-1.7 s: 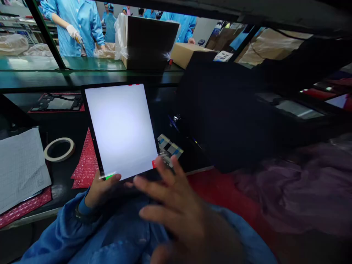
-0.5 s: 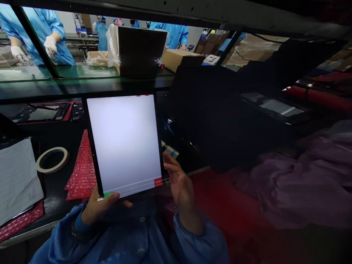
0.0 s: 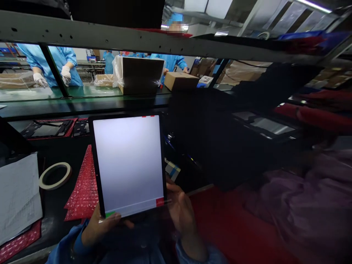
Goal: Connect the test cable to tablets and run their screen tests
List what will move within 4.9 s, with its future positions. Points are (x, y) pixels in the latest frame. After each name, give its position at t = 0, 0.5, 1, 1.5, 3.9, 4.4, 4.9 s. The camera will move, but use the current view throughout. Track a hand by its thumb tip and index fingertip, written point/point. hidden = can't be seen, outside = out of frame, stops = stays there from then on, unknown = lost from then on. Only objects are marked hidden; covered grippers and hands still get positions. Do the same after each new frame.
black tablet screen assembly: (129, 166) (131, 167) (143, 170) (135, 167) hidden (115, 164) (150, 158)
left hand: (124, 210)/(125, 209) (124, 208)/(127, 205) (132, 201)/(136, 209) (128, 193)/(131, 191) unknown
right hand: (182, 191)/(167, 185) (182, 191)/(168, 187) (192, 195)/(175, 185) (191, 190)/(171, 175) (150, 169)/(148, 164) (166, 169)/(164, 158) (166, 177)/(161, 166)

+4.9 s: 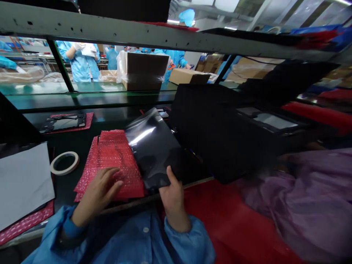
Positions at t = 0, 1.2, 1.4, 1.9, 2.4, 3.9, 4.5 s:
black tablet screen assembly: (154, 149) (120, 158) stops
left hand: (122, 182)/(122, 170) (130, 170)/(141, 159) (139, 169)/(147, 170) (141, 170)/(142, 174) (141, 169)/(140, 173) (127, 158)/(126, 147) (128, 156)/(126, 159)
right hand: (169, 166)/(165, 157) (144, 175)/(142, 169) (145, 177)/(144, 171) (153, 176)/(149, 175) (151, 173)/(148, 173) (164, 144)/(167, 141) (170, 139)/(172, 138)

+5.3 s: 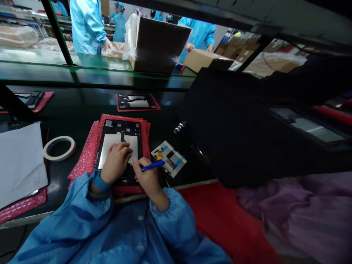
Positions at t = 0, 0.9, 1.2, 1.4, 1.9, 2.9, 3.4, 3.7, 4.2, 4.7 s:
black tablet screen assembly: (120, 150) (120, 150) (120, 150) (120, 150) (120, 150) (72, 96) (63, 94) (57, 92) (46, 91) (46, 91)
red bubble-wrap sleeve: (121, 153) (121, 153) (121, 153) (121, 153) (119, 156) (73, 106) (63, 101) (57, 97) (46, 97) (46, 97)
blue pen: (151, 166) (175, 123) stops
left hand: (129, 153)/(132, 152) (131, 154)/(133, 153) (124, 146)/(127, 144) (115, 142)/(114, 136) (108, 117)/(105, 117) (38, 71)/(30, 69) unknown
right hand: (131, 159)/(135, 171) (180, 125)/(185, 121) (150, 147)/(154, 131) (130, 187)/(127, 167) (129, 186)/(127, 168) (142, 182)/(147, 164) (143, 181)/(147, 165) (145, 180)/(147, 165) (155, 176)/(155, 165) (162, 156)/(168, 149)

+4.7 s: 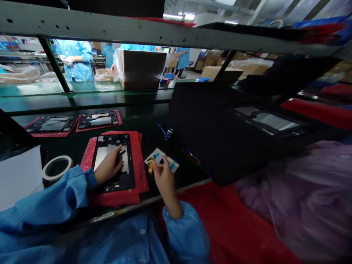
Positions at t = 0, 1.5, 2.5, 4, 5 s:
orange flex test cable: (151, 166) (141, 160) (140, 160) stops
left hand: (121, 160)/(121, 146) (132, 157)/(133, 156) (133, 162)/(135, 164) stops
right hand: (154, 163)/(159, 155) (141, 160)/(138, 162) (140, 160)/(137, 161) (140, 162)/(138, 164) (139, 162)/(137, 165)

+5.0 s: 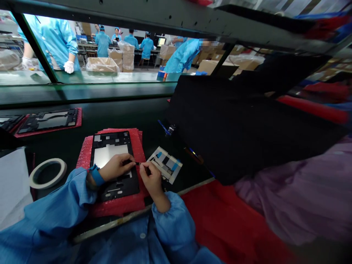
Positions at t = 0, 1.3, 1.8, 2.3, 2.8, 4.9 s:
black tablet screen assembly: (114, 164) (114, 164) (114, 164) (112, 165) (118, 168) (115, 151)
left hand: (135, 163)/(134, 165) (135, 165)/(135, 167) (135, 167)/(134, 169) (105, 154)/(103, 139) (93, 159)/(93, 150) (91, 166)/(113, 162)
right hand: (142, 165)/(140, 168) (139, 165)/(136, 166) (138, 164)/(136, 168) (116, 200)/(112, 194) (125, 191)/(121, 182) (149, 165)/(148, 159)

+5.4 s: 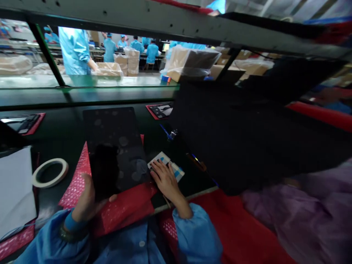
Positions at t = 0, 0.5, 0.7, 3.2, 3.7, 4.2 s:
black tablet screen assembly: (117, 150) (120, 152) (126, 154) hidden (127, 154) (130, 153)
left hand: (87, 170)/(114, 166) (92, 171)/(117, 172) (94, 174)/(121, 180) unknown
right hand: (152, 169)/(149, 161) (132, 196)/(124, 187) (145, 164)/(138, 151) (118, 199)/(140, 158) (163, 197)/(156, 186) (164, 205)/(163, 191)

